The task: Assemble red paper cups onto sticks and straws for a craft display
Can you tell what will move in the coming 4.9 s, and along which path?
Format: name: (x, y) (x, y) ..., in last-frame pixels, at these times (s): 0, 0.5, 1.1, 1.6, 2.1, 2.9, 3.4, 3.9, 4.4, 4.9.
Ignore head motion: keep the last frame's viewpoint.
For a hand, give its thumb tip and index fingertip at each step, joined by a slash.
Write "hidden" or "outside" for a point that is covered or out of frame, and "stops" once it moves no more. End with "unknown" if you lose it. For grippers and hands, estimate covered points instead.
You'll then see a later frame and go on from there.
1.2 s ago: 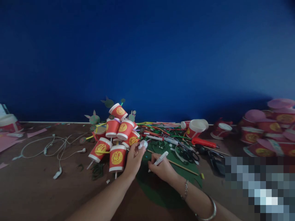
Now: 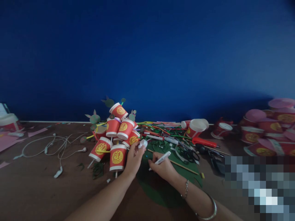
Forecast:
right hand: (150, 161)/(155, 165) (150, 163)/(155, 166) (151, 160)/(155, 163) (151, 163)/(156, 166) (152, 161)/(156, 164) (151, 155)/(156, 160) (149, 164)/(154, 167) (148, 165)/(154, 167) stops

